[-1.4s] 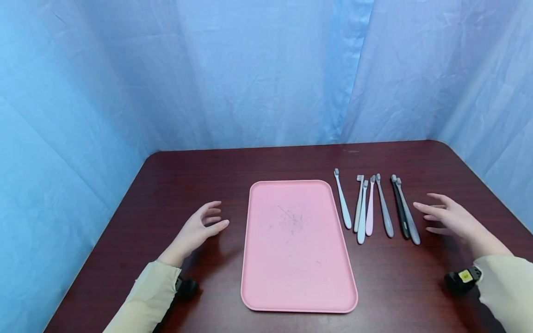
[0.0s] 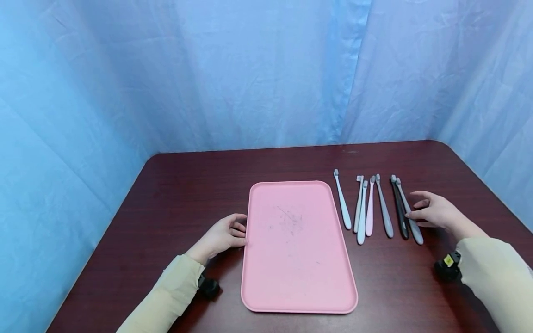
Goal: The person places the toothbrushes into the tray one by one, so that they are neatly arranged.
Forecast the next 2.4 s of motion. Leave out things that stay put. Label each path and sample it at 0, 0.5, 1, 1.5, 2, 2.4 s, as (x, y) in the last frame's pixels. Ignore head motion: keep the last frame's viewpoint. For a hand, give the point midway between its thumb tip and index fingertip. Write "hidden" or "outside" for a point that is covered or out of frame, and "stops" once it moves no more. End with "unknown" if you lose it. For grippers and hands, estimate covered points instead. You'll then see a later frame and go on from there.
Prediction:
gray toothbrush: (409, 213) (412, 211) (412, 211) (414, 209) (403, 202) (372, 198)
right hand: (410, 204) (412, 204) (413, 204) (414, 202) (402, 194) (371, 189)

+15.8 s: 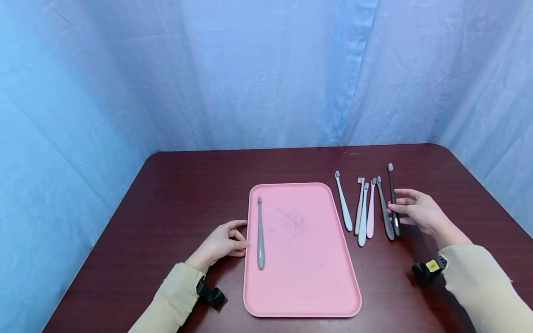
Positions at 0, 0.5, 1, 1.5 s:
black toothbrush: (394, 201) (380, 200) (364, 201) hidden
right hand: (392, 196) (378, 196) (363, 195) unknown

